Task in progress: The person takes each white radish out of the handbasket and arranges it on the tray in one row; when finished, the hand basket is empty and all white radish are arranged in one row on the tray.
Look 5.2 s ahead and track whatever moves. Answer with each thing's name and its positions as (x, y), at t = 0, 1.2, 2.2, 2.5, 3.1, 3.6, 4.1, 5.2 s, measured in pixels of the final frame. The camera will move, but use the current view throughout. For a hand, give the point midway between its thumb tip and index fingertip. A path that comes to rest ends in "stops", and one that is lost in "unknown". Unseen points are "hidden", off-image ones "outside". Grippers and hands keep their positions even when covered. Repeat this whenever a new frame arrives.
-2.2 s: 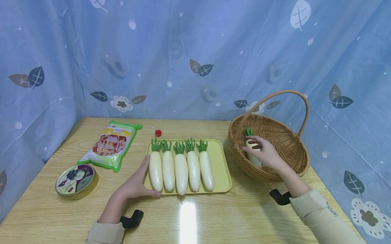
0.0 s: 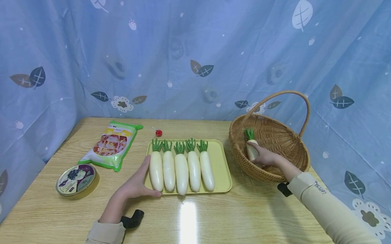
white radish with green leaves: (253, 150) (253, 149) (260, 144) (261, 144) (256, 150) (251, 157) (252, 167) (228, 171)
right hand: (251, 152) (252, 152) (257, 140) (258, 139) (253, 145) (247, 154) (247, 164) (223, 170)

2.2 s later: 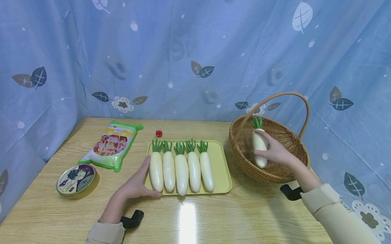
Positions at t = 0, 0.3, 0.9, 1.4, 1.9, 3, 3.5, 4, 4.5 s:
white radish with green leaves: (260, 145) (261, 144) (256, 151) (251, 157) (252, 167) (228, 171) (219, 169) (219, 169) hidden
right hand: (257, 141) (258, 140) (253, 146) (247, 155) (247, 165) (223, 170) (216, 167) (215, 168) unknown

